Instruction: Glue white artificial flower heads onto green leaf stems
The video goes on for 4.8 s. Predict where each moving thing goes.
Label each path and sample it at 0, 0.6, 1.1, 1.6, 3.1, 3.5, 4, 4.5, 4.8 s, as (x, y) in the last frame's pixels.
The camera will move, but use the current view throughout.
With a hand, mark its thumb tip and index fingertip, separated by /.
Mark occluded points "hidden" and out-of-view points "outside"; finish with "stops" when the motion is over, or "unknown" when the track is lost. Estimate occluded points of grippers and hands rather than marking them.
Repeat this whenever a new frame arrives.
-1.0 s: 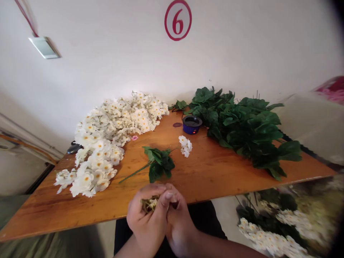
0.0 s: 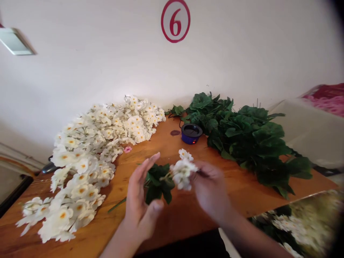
white flower sprig: (182, 173) (193, 125) (187, 140) (179, 160) stops
left hand: (158, 186)/(150, 157) (162, 171)/(161, 173) (161, 171)/(162, 172) (164, 176)/(161, 177) (163, 176)/(161, 177) (163, 176)/(161, 177) (164, 176)/(160, 177) (165, 176)/(161, 177) (165, 175)/(163, 178)
right hand: (186, 169)/(187, 168) (196, 123)/(197, 127) unknown

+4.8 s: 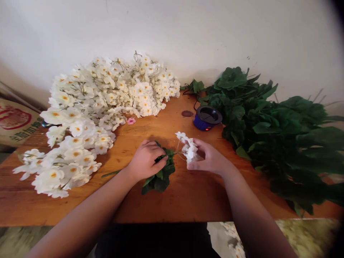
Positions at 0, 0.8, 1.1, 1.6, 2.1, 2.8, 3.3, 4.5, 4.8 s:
white flower sprig: (188, 147) (186, 148) (187, 147) (183, 150) (184, 140) (184, 137) stops
white flower sprig: hidden hidden hidden hidden hidden (173, 160) (178, 228) outside (139, 257)
left hand: (167, 158)/(162, 161) (168, 157)/(163, 163) (168, 157)/(163, 162) (168, 157)/(164, 164) (134, 125)/(131, 118) (149, 161)/(157, 155) outside/(176, 240) (157, 251)/(151, 246) (143, 240)/(149, 232)
right hand: (187, 164)/(184, 143) (180, 154)/(183, 157) (179, 153)/(184, 157) (177, 153)/(184, 159) (186, 148)/(187, 135) (192, 194)/(185, 145) (158, 241)/(149, 230) outside/(155, 253) outside/(145, 247)

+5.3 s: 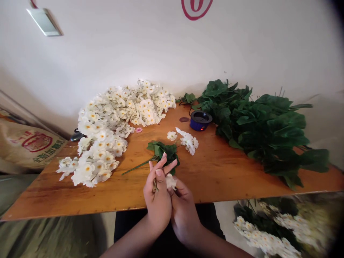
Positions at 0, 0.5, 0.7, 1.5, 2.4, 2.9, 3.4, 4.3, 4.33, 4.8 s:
green leaf stem: (163, 153) (163, 153) (169, 156) (166, 156) (165, 154) (166, 153) (166, 153) (166, 155) (167, 155) (167, 159)
white flower sprig: (170, 182) (201, 151) (202, 139) (201, 112) (202, 104) (177, 137) (178, 140) (179, 141) (180, 142) (177, 150)
left hand: (161, 171)/(166, 159) (168, 152)/(170, 146) (168, 154)/(164, 155) (163, 151)/(164, 152) (161, 147)/(163, 149) (164, 146)/(164, 148) (165, 146)/(165, 148) (165, 149)/(166, 150) (165, 149)/(166, 150) (164, 153)/(166, 155)
right hand: (164, 184)/(162, 184) (202, 153)/(201, 149) (207, 140)/(203, 138) (206, 111)/(201, 115) (208, 104)/(203, 105) (180, 141)/(178, 138) (182, 142)/(179, 139) (175, 148)/(175, 144) (175, 148)/(175, 146) (178, 153)/(179, 157)

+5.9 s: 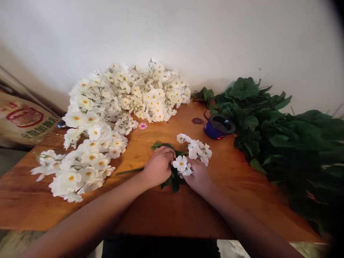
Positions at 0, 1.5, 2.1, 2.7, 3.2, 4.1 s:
green leaf stem: (171, 171) (176, 173) (176, 173) (176, 173) (176, 173) (168, 151)
white flower sprig: (182, 165) (196, 162) stops
white flower sprig: hidden outside outside (189, 251) (206, 228) (212, 188)
left hand: (168, 162)/(176, 163) outside/(229, 249) (178, 244)/(187, 238) (185, 226)/(189, 236) (204, 229)/(213, 227) (183, 158)/(179, 160)
right hand: (184, 168)/(182, 171) (200, 251)/(181, 236) outside/(178, 234) outside/(181, 220) (186, 222)/(185, 224) (216, 187)/(217, 191)

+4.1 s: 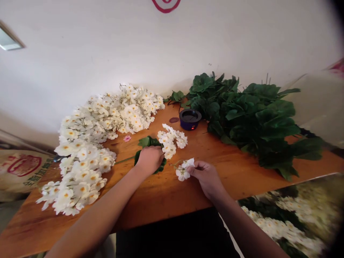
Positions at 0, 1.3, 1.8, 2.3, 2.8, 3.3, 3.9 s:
green leaf stem: (150, 153) (149, 171) (143, 168) (147, 168) (148, 164) (144, 168) (145, 165)
white flower sprig: (184, 170) (160, 133) (157, 134) (159, 134) (160, 130) (189, 107) (187, 114)
left hand: (162, 155)/(161, 158) (155, 162)/(152, 163) (142, 137)/(137, 145) (153, 158)/(150, 156) (151, 156)/(152, 154) (149, 153)/(151, 154) (148, 152)/(147, 156)
right hand: (186, 168)/(190, 171) (158, 130)/(169, 135) (158, 131)/(161, 137) (160, 133)/(163, 139) (162, 128)/(166, 133) (187, 107)/(193, 105) (192, 113)/(191, 114)

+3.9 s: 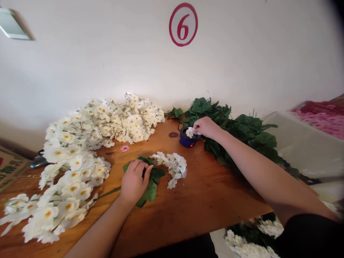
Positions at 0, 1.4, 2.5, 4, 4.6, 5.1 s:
white flower sprig: (190, 132) (176, 162) (178, 160) (178, 161) (178, 161) (178, 166)
left hand: (151, 167)/(148, 170) (156, 172)/(153, 175) (156, 172)/(153, 175) (156, 172)/(153, 174) (156, 172)/(153, 175) (157, 175)/(158, 173)
right hand: (194, 132)/(194, 132) (178, 164)/(182, 162) (178, 163)/(184, 161) (178, 165)/(183, 161) (178, 165)/(183, 162) (173, 174)/(171, 162)

